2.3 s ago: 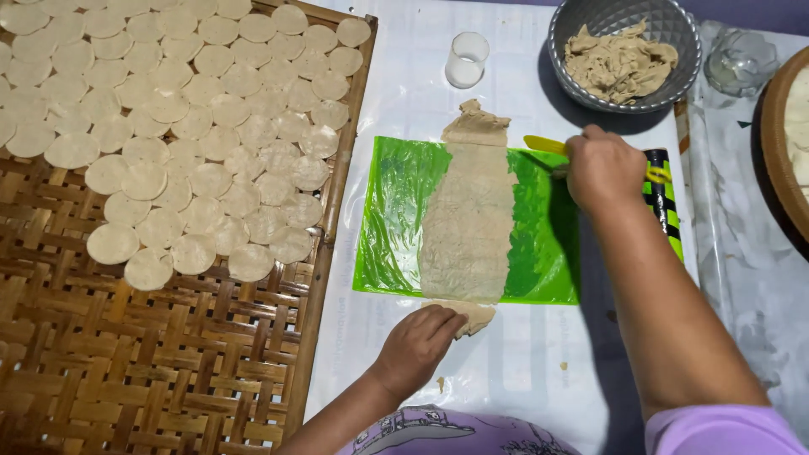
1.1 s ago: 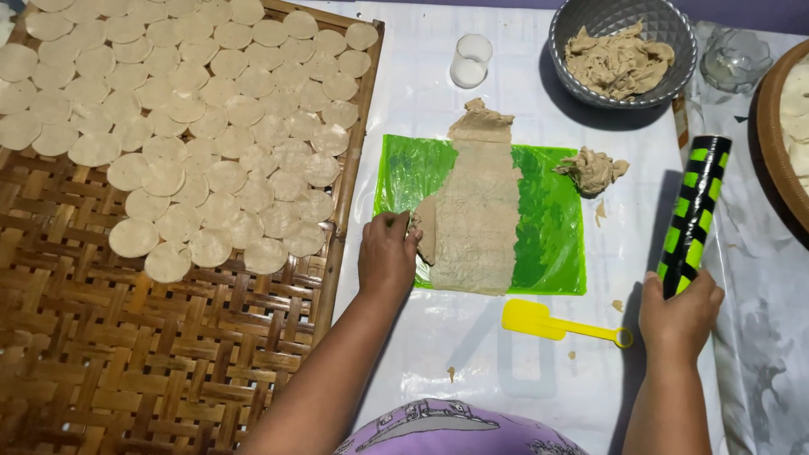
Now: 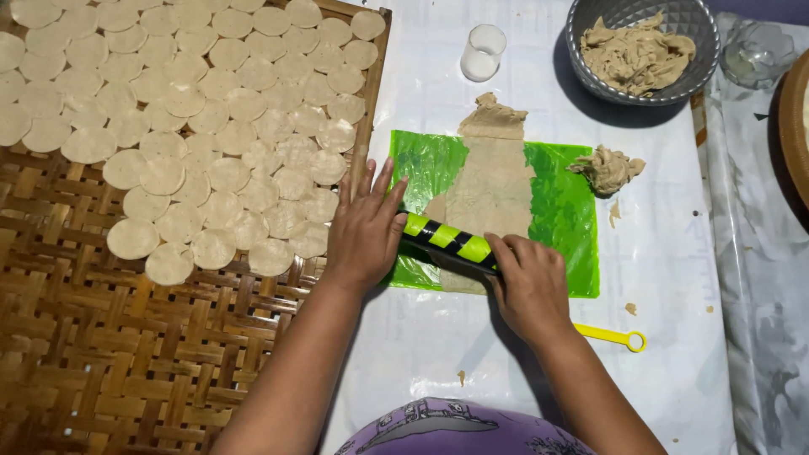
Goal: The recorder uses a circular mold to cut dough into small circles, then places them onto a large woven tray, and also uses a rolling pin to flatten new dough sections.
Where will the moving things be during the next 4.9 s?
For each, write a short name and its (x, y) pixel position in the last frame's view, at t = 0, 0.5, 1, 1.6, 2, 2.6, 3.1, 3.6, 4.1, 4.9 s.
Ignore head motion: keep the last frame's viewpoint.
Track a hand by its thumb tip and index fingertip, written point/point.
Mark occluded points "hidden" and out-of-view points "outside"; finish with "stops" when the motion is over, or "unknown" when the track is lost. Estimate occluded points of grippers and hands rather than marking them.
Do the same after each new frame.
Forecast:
green and black striped rolling pin: (449, 240) (449, 223) (451, 201) (457, 224) (454, 272) (471, 220) (479, 177) (473, 158) (473, 127) (462, 192)
left hand: (408, 213)/(409, 178) (413, 176)/(406, 149) (413, 145)/(401, 118) (420, 168)/(400, 139) (419, 278)/(403, 239) (432, 215)/(423, 179) (447, 121)/(433, 98) (433, 136)/(421, 107) (432, 81)/(416, 54) (429, 198)/(425, 164)
right hand: (489, 278)/(486, 235) (480, 201)/(495, 176) (481, 155)/(498, 131) (492, 167)/(505, 143) (482, 275)/(490, 235) (489, 237)/(518, 202) (508, 134)/(532, 105) (479, 159)/(514, 131) (490, 82)/(509, 72) (483, 216)/(487, 179)

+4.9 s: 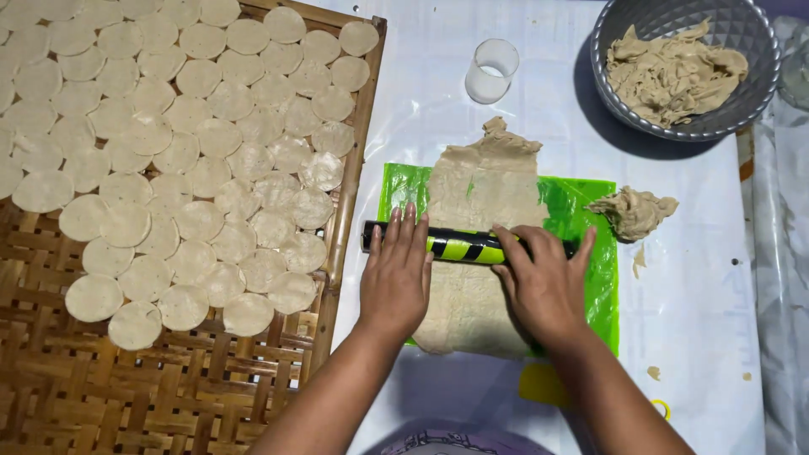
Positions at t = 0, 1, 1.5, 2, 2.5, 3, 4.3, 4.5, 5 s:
green and black striped rolling pin: (468, 246) (477, 205) (473, 193) (470, 167) (471, 146) (467, 169) (456, 319) (458, 330) (617, 277)
left hand: (430, 253)/(425, 214) (448, 188)/(438, 146) (451, 164)/(437, 126) (452, 115)/(433, 84) (437, 62)/(423, 41) (377, 155)/(364, 114) (422, 369)/(413, 320) (421, 403)/(413, 351) (435, 428)/(430, 385)
right hand: (492, 269)/(496, 228) (498, 197)/(535, 157) (497, 173)/(530, 135) (499, 124)/(518, 93) (499, 168)/(520, 133) (519, 208)/(526, 172) (489, 359)/(511, 312) (503, 378)/(505, 338) (632, 387)/(676, 374)

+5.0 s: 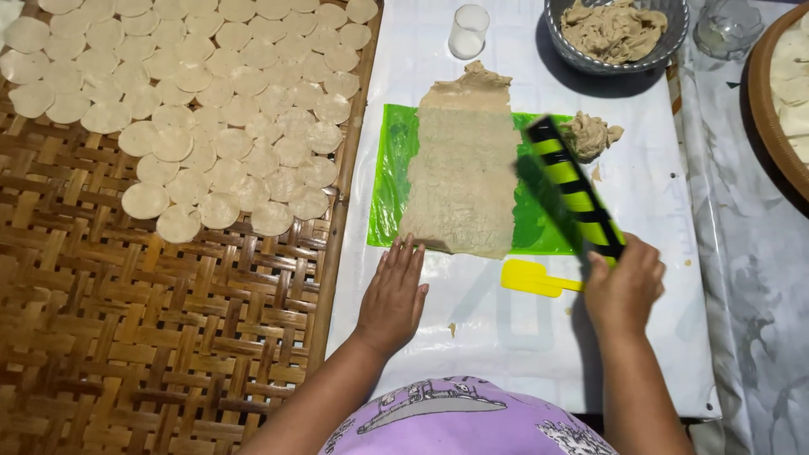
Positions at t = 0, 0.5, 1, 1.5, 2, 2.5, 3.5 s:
green and black striped rolling pin: (578, 196) (642, 222) stops
yellow plastic spatula: (552, 282) (552, 282) (541, 273) (439, 235) (526, 250) (545, 262) (467, 102)
small strip of dough: hidden hidden hidden (428, 252) (435, 249) (413, 212) (418, 208)
left hand: (427, 285)/(422, 245) (439, 244)/(447, 220) (429, 256)/(431, 245) (424, 256)/(427, 248) (423, 259)/(426, 252) (400, 211)/(399, 201) (398, 165)/(392, 152)
right hand: (589, 258)/(621, 236) (566, 278)/(570, 253) (542, 286)/(545, 280) (442, 238)/(443, 241) (539, 261)/(533, 259) (546, 269)/(546, 266) (468, 106)/(473, 103)

